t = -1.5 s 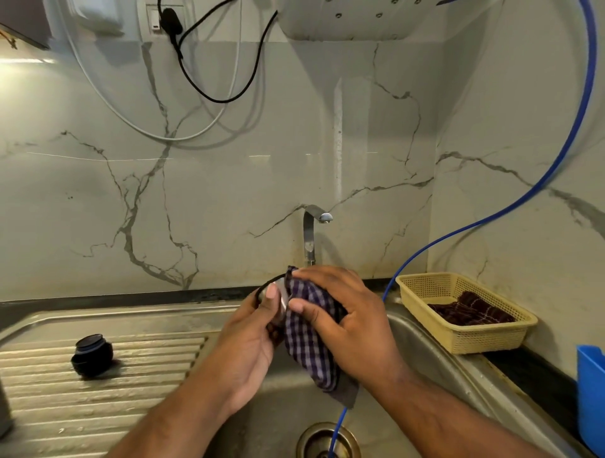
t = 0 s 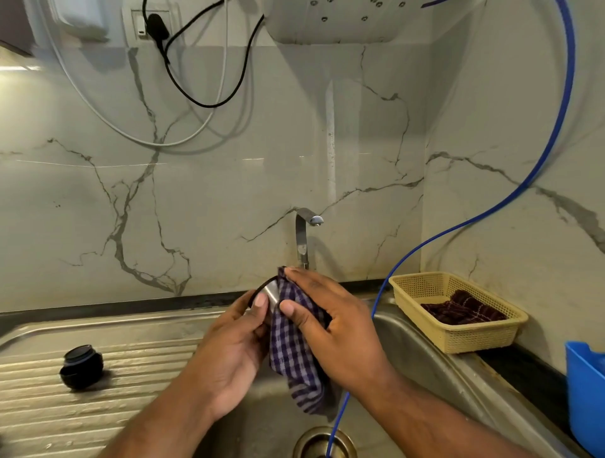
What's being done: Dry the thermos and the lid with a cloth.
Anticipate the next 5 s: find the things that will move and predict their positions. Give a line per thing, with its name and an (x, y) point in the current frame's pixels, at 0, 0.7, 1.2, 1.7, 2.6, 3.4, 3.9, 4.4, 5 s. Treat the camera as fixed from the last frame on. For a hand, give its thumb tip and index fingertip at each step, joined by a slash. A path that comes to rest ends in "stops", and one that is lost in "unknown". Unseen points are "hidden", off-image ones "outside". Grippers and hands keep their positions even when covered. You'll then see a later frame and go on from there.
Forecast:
steel thermos cup lid: (269, 298) (273, 306) (282, 319) (287, 319) (276, 323) (260, 323) (127, 339) (106, 379) (102, 383)
purple checked cloth: (296, 345) (299, 326) (312, 328) (317, 371) (360, 311) (425, 303) (458, 299) stops
left hand: (262, 296)/(282, 289) (272, 289)/(307, 294) (276, 295)/(302, 314) (298, 337)/(293, 281) (288, 342)/(274, 290) (279, 334)/(261, 293) (145, 344)/(132, 325) (128, 375)/(89, 354) (168, 434)/(171, 382)
right hand: (288, 302)/(290, 264) (265, 343)/(284, 263) (284, 345)/(288, 271) (300, 283)/(281, 303) (356, 265)/(356, 272) (383, 273)/(384, 252) (285, 342)/(280, 327) (283, 356)/(273, 340) (259, 406)/(249, 383)

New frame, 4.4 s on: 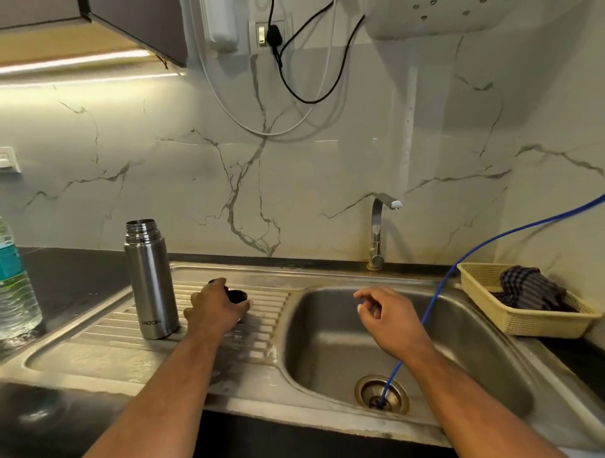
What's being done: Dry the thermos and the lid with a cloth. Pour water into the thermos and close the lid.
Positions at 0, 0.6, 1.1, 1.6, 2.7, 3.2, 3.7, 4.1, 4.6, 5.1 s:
clear plastic water bottle: (13, 286) (13, 286) (13, 286) (13, 286) (13, 286) (9, 291) (72, 325) (91, 326) stops
teal bottle cap: hidden hidden hidden hidden outside outside (17, 199) (41, 205) (22, 181) (25, 183)
left hand: (252, 301)/(227, 284) (283, 338)/(283, 308) (297, 338)/(299, 313) (168, 328)/(189, 301) outside (9, 187)/(6, 204) (41, 191)/(33, 209) (64, 204)/(71, 217) (53, 171)/(62, 210) (36, 192)/(58, 208)
right hand: (361, 306)/(354, 294) (341, 335)/(333, 321) (337, 342)/(333, 322) (265, 306)/(247, 282) (76, 279)/(64, 281) outside/(42, 241) outside/(77, 217) (16, 258)/(63, 224) (26, 263)/(68, 245) outside/(53, 226)

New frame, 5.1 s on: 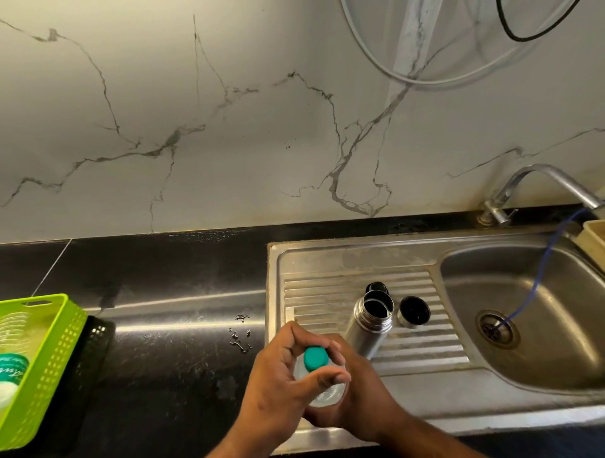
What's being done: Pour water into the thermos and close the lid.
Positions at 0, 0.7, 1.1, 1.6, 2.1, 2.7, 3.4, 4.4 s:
clear plastic water bottle: (321, 382) (321, 379) (326, 379) (324, 385) (379, 383) (444, 297) (406, 298) (408, 302)
teal bottle cap: (316, 358) (252, 342) (233, 337) (234, 342) stops
stainless steel thermos: (369, 326) (369, 326) (369, 326) (369, 326) (369, 326) (356, 323) (334, 315) (338, 314)
left hand: (352, 373)/(329, 347) (267, 307)/(284, 302) (243, 341)/(239, 327) (257, 333)/(242, 313) (360, 351)/(339, 281) (382, 330)/(367, 293) (355, 323)/(341, 285) (356, 324)/(340, 282)
right hand: (287, 401)/(300, 348) (293, 404)/(310, 345) (299, 409)/(315, 349) (301, 419)/(322, 346) (363, 407)/(378, 345) (424, 319)/(445, 257) (392, 322)/(387, 275) (399, 326)/(381, 272)

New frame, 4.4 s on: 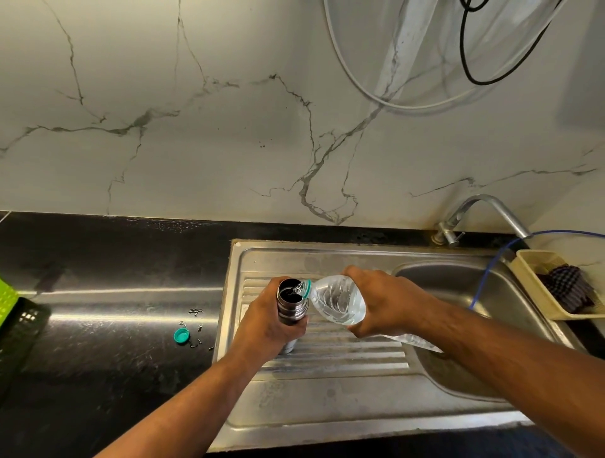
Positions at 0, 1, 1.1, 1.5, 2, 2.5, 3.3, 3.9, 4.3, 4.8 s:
right hand: (346, 329)/(336, 276) (353, 327)/(340, 276) (353, 328)/(339, 273) stops

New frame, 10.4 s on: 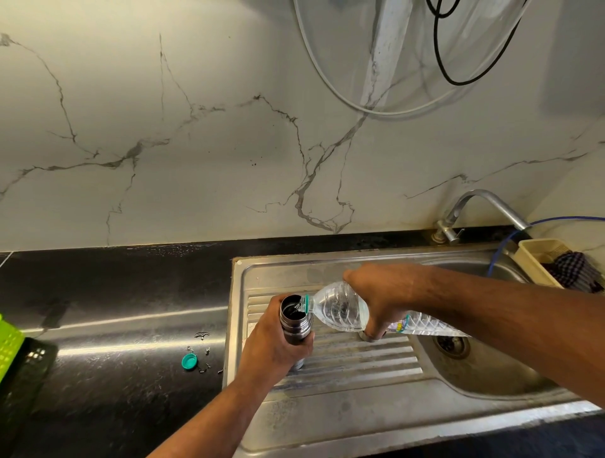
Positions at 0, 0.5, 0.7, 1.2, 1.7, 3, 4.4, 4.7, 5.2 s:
clear plastic water bottle: (371, 311) (371, 311) (371, 311) (371, 310) (371, 311) (360, 337) (173, 343) stops
teal bottle cap: (189, 361) (189, 361) (189, 361) (189, 361) (189, 361) (189, 361) (109, 297) (135, 293) (130, 309)
stainless steel thermos: (296, 330) (296, 331) (295, 331) (296, 331) (296, 331) (291, 329) (254, 338) stops
left hand: (316, 341)/(298, 299) (316, 342)/(297, 299) (316, 342)/(297, 299) (316, 342)/(297, 298) (317, 342)/(297, 298) (313, 347)/(291, 296) (119, 304)/(120, 288) (150, 307)/(151, 279) (150, 319)/(154, 298)
right hand: (366, 333)/(344, 286) (366, 334)/(344, 286) (365, 334)/(345, 287) (366, 333)/(345, 286) (366, 333)/(345, 286) (336, 359)/(339, 294) (142, 357)/(177, 303) stops

